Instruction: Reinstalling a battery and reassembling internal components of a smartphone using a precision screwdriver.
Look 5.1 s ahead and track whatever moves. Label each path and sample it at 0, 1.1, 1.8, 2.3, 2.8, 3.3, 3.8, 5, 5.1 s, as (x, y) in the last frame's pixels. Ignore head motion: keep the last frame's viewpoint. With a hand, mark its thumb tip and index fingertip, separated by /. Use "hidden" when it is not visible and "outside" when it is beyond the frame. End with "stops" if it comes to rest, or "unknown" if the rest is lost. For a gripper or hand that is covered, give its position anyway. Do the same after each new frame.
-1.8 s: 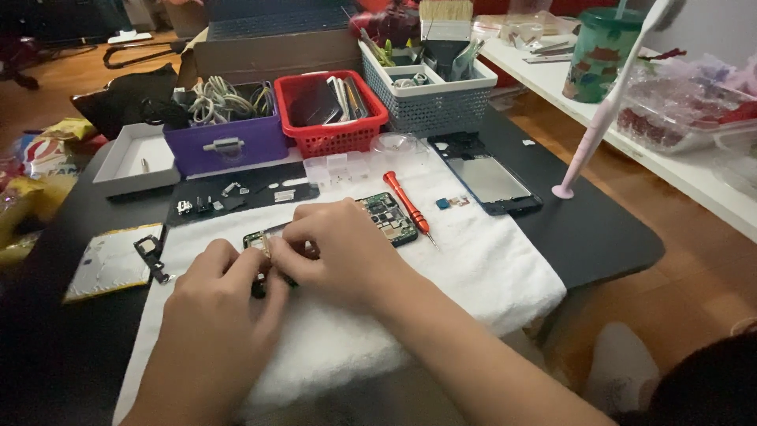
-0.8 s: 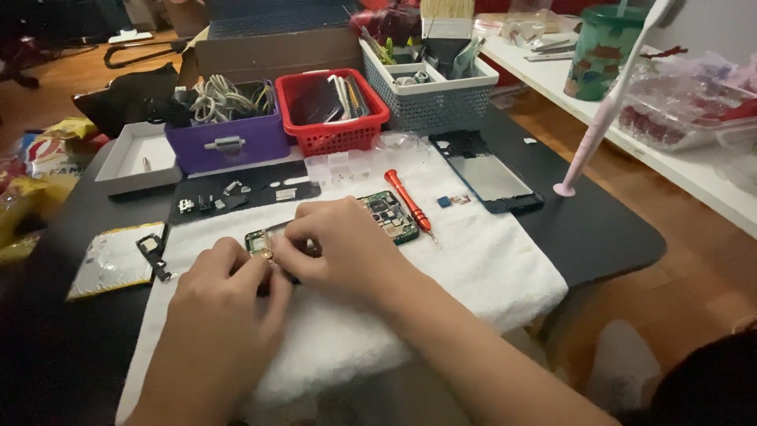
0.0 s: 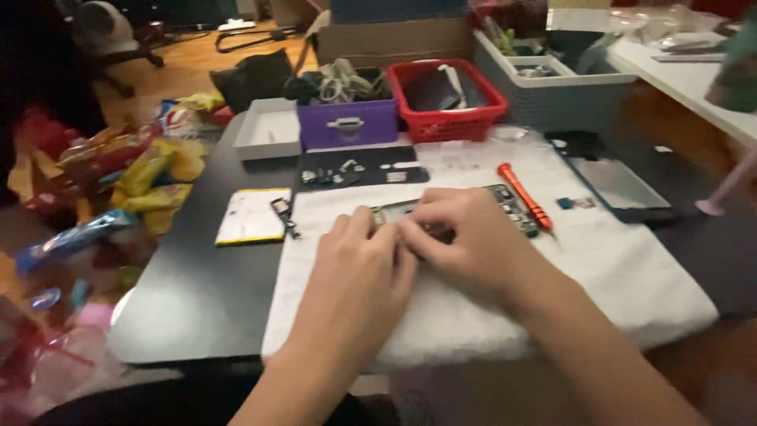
left hand: (407, 248)/(398, 254) (400, 258)/(398, 262) (394, 258)/(397, 276) (401, 259)/(397, 270) (402, 252)/(389, 258) (400, 255)/(391, 252) (397, 245)/(387, 269) (399, 252)/(395, 257) (396, 253)/(396, 259)
right hand: (403, 227)/(428, 254) (403, 227)/(412, 253) (404, 223)/(410, 249) (403, 223)/(410, 251) (402, 227)/(407, 249) (403, 227)/(404, 247) (401, 225)/(405, 249) (402, 227)/(424, 258) (402, 228)/(422, 258)

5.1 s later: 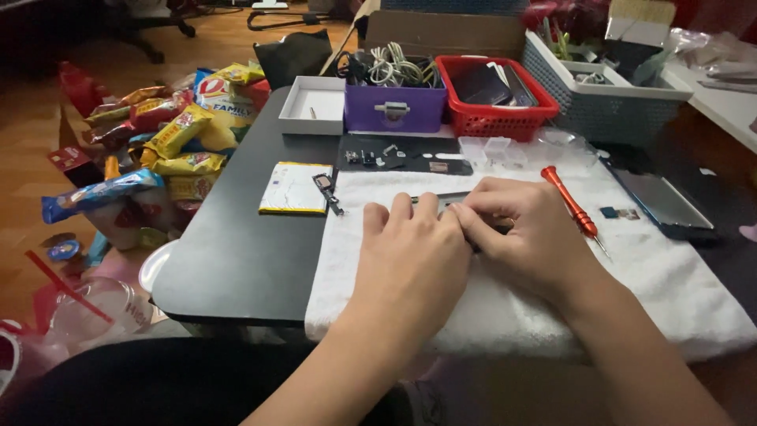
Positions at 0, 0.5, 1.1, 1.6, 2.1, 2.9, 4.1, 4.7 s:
left hand: (447, 236)/(445, 242) (439, 238)/(443, 243) (424, 252)/(435, 254) (422, 252)/(435, 251) (443, 240)/(449, 217) (390, 219)/(415, 213) (413, 233)/(425, 228) (450, 249)/(427, 183)
right hand: (459, 210)/(477, 242) (453, 211)/(466, 241) (455, 206)/(457, 230) (455, 204)/(450, 225) (460, 197)/(461, 221) (470, 176)/(460, 206) (537, 204)/(510, 198) (592, 175)/(576, 171)

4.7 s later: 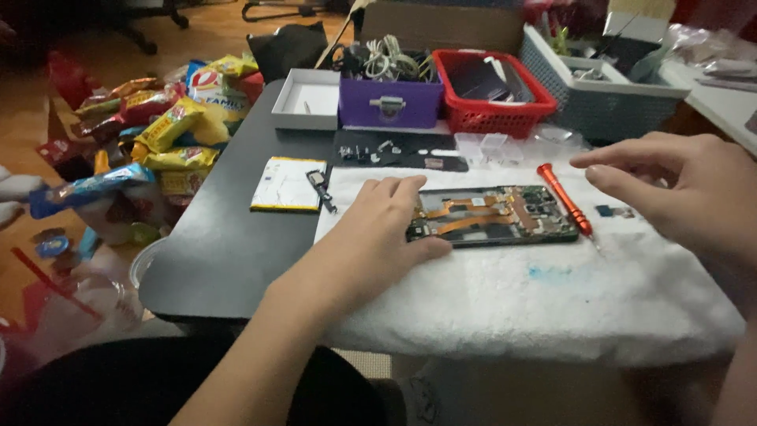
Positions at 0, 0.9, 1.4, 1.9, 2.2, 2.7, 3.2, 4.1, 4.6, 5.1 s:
red precision screwdriver: (568, 205) (568, 205) (561, 202) (568, 203) (572, 216) (585, 223) stops
small black speaker module: (322, 189) (322, 189) (322, 189) (322, 189) (322, 189) (322, 189) (322, 189) (322, 189) (336, 181) (390, 137)
left hand: (447, 246)/(423, 179) (487, 220)/(483, 204) (477, 230)/(493, 225) (476, 220)/(489, 219) (480, 217)/(486, 218) (413, 167)/(446, 166) (376, 156)/(392, 169) (352, 210)/(316, 174) (348, 183)/(333, 155) (404, 147)/(393, 136)
right hand: (589, 172)/(574, 167) (559, 206)/(567, 214) (563, 210)/(571, 222) (560, 213)/(568, 230) (580, 222)/(573, 239) (657, 142)/(642, 129) (708, 215)/(712, 217) (684, 145)/(645, 156) (644, 147)/(618, 166) (636, 150)/(610, 162)

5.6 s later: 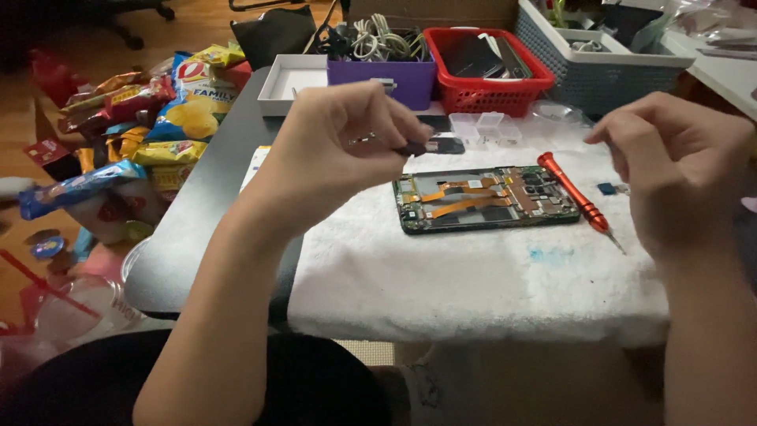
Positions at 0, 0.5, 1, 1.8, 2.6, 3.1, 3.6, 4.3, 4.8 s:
small black speaker module: (408, 148) (421, 131) (428, 152) (406, 194) (411, 198) (409, 193) (412, 198) stops
left hand: (404, 166)/(391, 155) (378, 143)/(391, 100) (407, 143)/(418, 133) (400, 171)/(408, 168) (440, 237)/(419, 175) (439, 218)/(411, 167) (424, 210)/(418, 186) (425, 217)/(423, 190) (430, 214)/(413, 201)
right hand: (619, 119)/(593, 142) (454, 174)/(464, 143) (408, 205)/(424, 201) (569, 111)/(531, 137) (553, 116)/(518, 153) (542, 118)/(510, 149) (433, 209)/(433, 230) (432, 217)/(446, 238) (439, 212)/(450, 240)

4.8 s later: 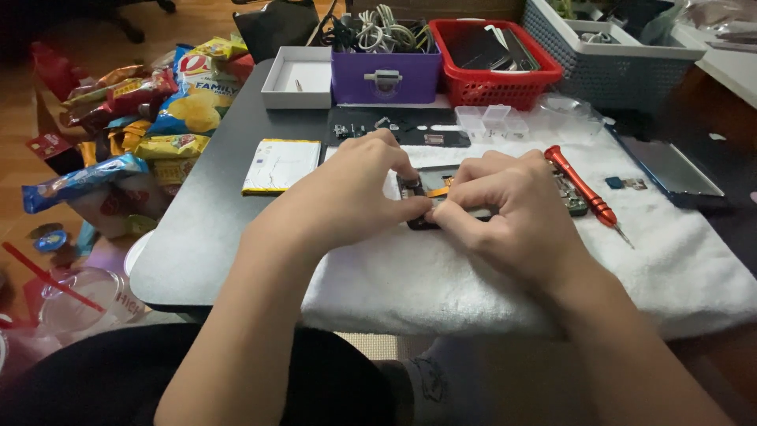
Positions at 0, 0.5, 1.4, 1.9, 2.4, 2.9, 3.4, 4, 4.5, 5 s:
red precision screwdriver: (585, 192) (585, 192) (582, 193) (594, 187) (673, 26) (647, 56) (637, 61) (638, 58) (639, 57) (643, 54)
left hand: (432, 207)/(415, 195) (413, 204)/(405, 202) (418, 201)/(391, 214) (409, 203)/(393, 216) (403, 202)/(394, 214) (416, 205)/(394, 219) stops
right hand: (442, 206)/(453, 234) (435, 207)/(476, 240) (568, 178)/(573, 196) (579, 173)/(571, 181) outside (670, 11)/(650, 45) (657, 23)/(644, 45) (659, 19)/(640, 46) (659, 22)/(641, 43) (670, 12)/(653, 38)

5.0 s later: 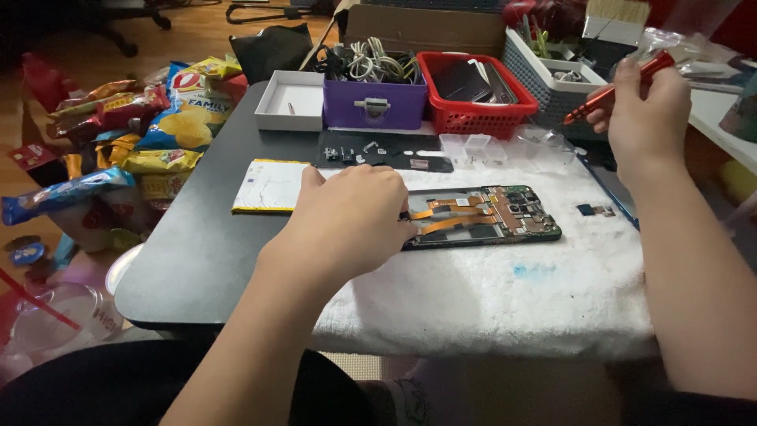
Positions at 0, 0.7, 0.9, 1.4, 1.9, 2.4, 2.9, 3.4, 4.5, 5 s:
red precision screwdriver: (608, 93) (586, 75) (562, 83) (479, 155) (459, 171) (457, 175) (453, 174) (427, 170) stops
left hand: (399, 224)/(384, 237) (406, 231)/(396, 220) (407, 237)/(394, 208) (413, 230)/(394, 222) (413, 231)/(393, 217) (412, 229)/(393, 216) (412, 231)/(393, 218) (409, 230)/(395, 220) (410, 231)/(397, 227) (410, 231)/(395, 228)
right hand: (630, 58)/(616, 79) (617, 37)/(594, 59) (601, 27)/(589, 54) (488, 107)/(466, 155) (461, 136)/(457, 153) (459, 138)/(455, 152) (453, 143)/(452, 151) (405, 163)/(440, 114) (414, 191)/(440, 108) (401, 178)/(440, 114)

